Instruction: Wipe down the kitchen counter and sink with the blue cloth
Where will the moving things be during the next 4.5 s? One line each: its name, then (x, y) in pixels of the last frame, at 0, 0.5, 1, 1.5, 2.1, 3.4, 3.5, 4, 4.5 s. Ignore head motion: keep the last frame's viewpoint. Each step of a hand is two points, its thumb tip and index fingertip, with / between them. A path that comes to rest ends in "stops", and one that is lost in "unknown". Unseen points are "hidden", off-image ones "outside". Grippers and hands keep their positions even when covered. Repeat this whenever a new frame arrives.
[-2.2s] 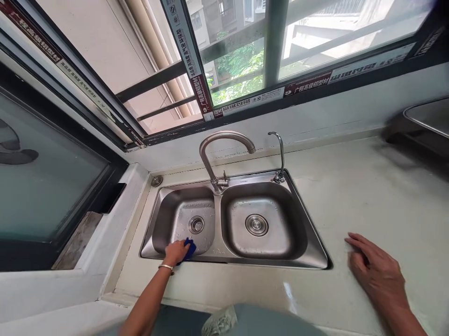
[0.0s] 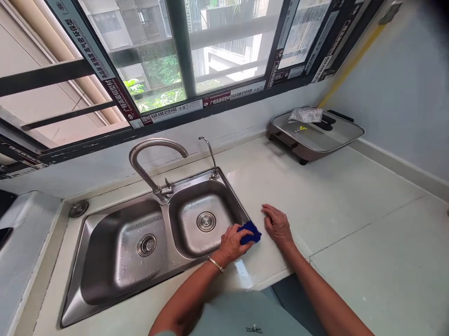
blue cloth: (249, 233) (188, 277) (259, 244) (254, 202) (262, 221) (228, 158) (229, 155) (267, 188) (282, 221)
left hand: (253, 247)/(253, 237) (185, 290)/(193, 280) (260, 258)/(264, 247) (256, 211)/(256, 204) (265, 233)/(265, 223) (233, 162)/(230, 158) (234, 161)/(231, 156) (268, 196)/(270, 190) (275, 234)/(283, 219)
right hand: (269, 221)/(261, 212) (269, 221)/(261, 213) (275, 217)/(268, 209) (281, 218)/(275, 212) (280, 218)/(274, 213) (272, 218)/(267, 213) (272, 216)/(267, 211) (281, 217)/(274, 211) (289, 238)/(286, 222)

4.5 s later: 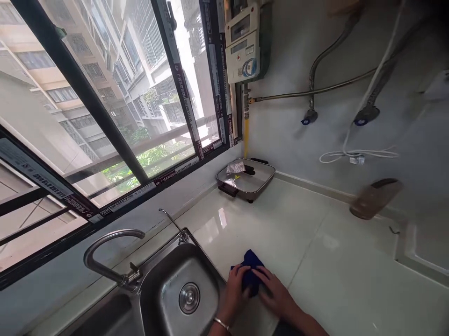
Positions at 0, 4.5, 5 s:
blue cloth: (250, 272) (254, 235) (234, 206)
right hand: (262, 291)/(254, 271) (251, 247)/(238, 237) (226, 210)/(224, 202)

